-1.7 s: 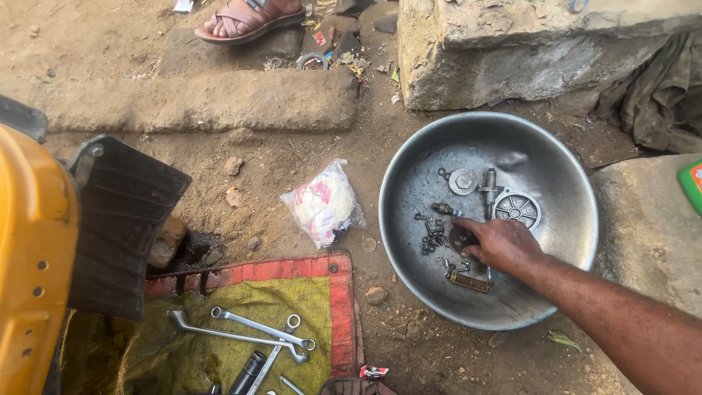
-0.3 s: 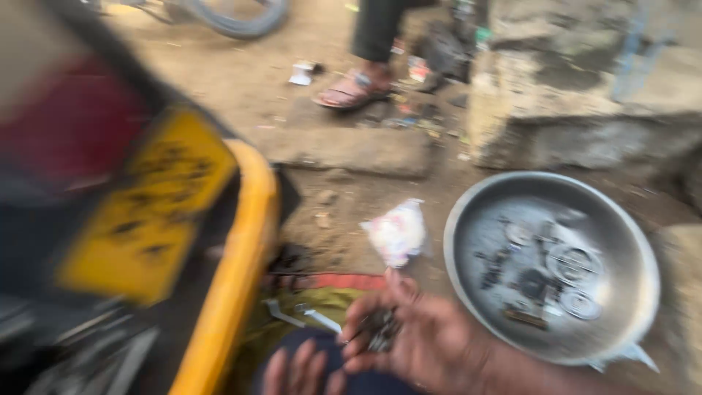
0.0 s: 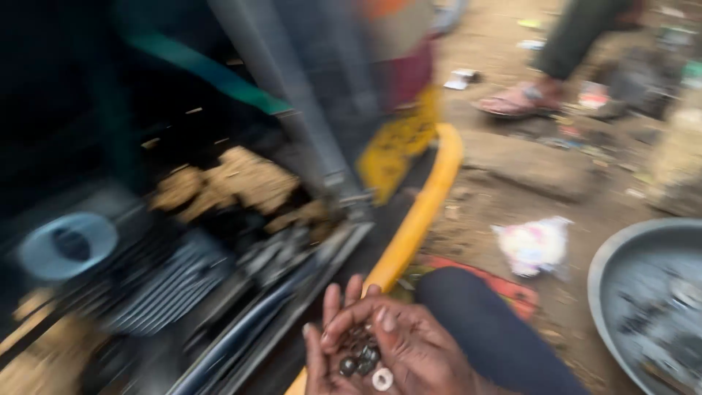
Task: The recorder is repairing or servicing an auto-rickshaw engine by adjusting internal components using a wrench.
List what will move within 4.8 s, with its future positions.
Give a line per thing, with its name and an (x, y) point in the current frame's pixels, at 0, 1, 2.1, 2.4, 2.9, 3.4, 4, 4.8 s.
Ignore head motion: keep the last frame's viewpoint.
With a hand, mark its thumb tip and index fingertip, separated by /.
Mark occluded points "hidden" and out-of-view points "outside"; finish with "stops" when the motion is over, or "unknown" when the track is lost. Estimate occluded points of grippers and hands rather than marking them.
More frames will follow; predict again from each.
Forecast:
handful of metal nuts and washers: (363, 360) outside outside outside outside outside outside outside
left hand: (303, 331)/(339, 289) outside/(193, 355) outside/(79, 359) outside/(75, 359) outside/(104, 358) outside/(105, 355) outside/(86, 354) outside/(83, 364)
right hand: (388, 315)/(342, 335) outside (72, 282)/(61, 280) outside/(125, 394) (82, 260)/(91, 254) (122, 201)/(133, 196) (59, 322)/(52, 327) (87, 394)/(92, 385)

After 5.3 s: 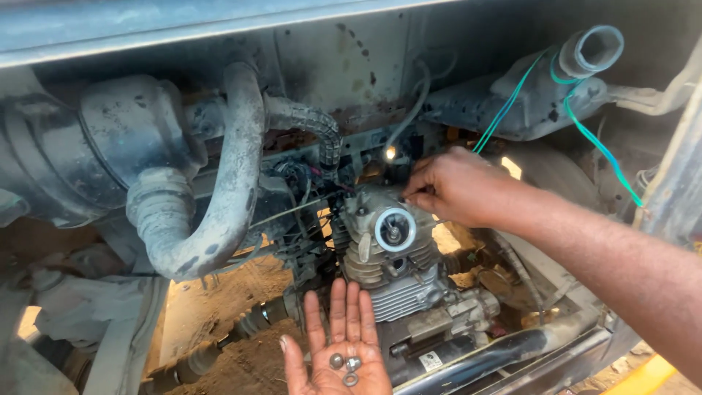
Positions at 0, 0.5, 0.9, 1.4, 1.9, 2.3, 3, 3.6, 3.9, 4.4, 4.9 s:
left hand: (282, 336)/(315, 296) (285, 335)/(316, 296) (287, 334)/(317, 296) (288, 336)/(318, 296) (288, 336)/(318, 299) (281, 340)/(314, 295) (268, 350)/(307, 292) (265, 354)/(301, 295) (264, 356)/(301, 295) (274, 348)/(309, 308) (277, 343)/(313, 309)
right hand: (412, 205)/(403, 197) (415, 205)/(400, 202) (411, 194)/(402, 183) (406, 202)/(394, 198) (386, 196)/(420, 195) (382, 201)/(380, 188) (386, 198)/(384, 194) (383, 233)/(369, 207) (359, 377)/(360, 359) (371, 202)/(359, 192) (352, 214)/(345, 210)

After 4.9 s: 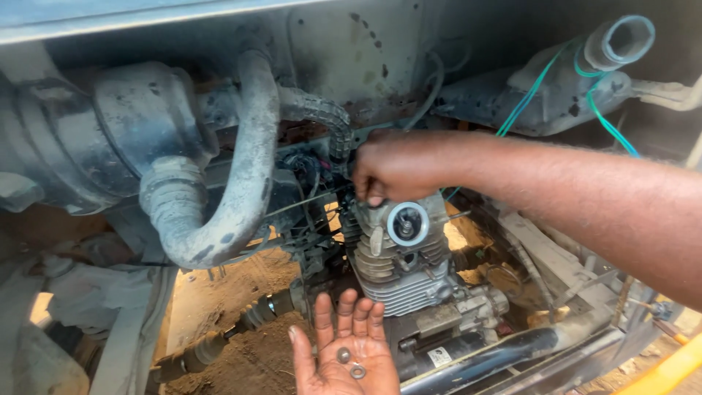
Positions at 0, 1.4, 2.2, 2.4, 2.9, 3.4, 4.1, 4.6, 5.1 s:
left hand: (292, 333)/(327, 300) (294, 335)/(330, 306) (282, 342)/(321, 295) (280, 346)/(318, 296) (275, 352)/(316, 298) (281, 350)/(328, 305) (296, 340)/(330, 302) (309, 333)/(338, 298) (319, 331)/(341, 299)
right hand: (369, 206)/(362, 202) (371, 212)/(326, 201) (372, 211)/(329, 206) (372, 215)/(334, 204) (353, 367)/(353, 357) (365, 369)/(377, 366) (359, 196)/(348, 188) (359, 193)/(350, 192) (336, 200)/(372, 181)

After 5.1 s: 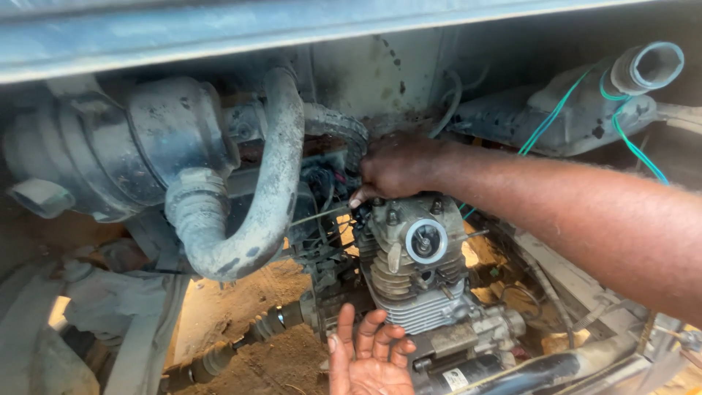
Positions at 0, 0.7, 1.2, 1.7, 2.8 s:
left hand: (333, 342)/(355, 309) (334, 339)/(354, 309) (342, 336)/(355, 310) (404, 338)/(381, 315) (523, 359)/(475, 375)
right hand: (355, 208)/(391, 190) (362, 204)/(342, 199) (375, 201)/(375, 194) (368, 210)/(377, 199) outside

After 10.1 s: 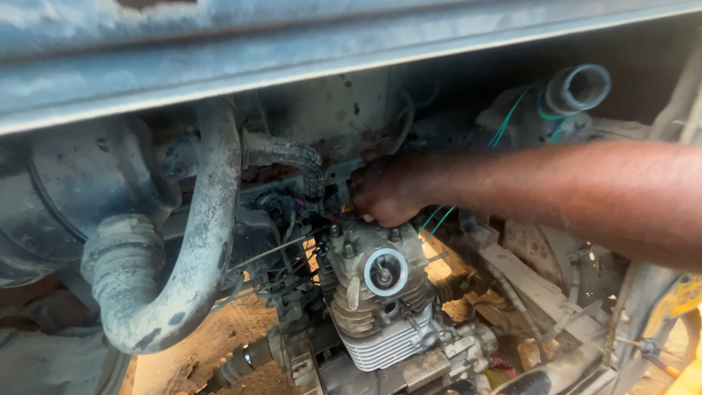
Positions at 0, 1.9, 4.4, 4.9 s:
silver ring wrench: hidden outside (524, 333) (417, 190)
right hand: (367, 224)/(378, 215) outside (583, 350)/(557, 373) (390, 197)/(405, 202)

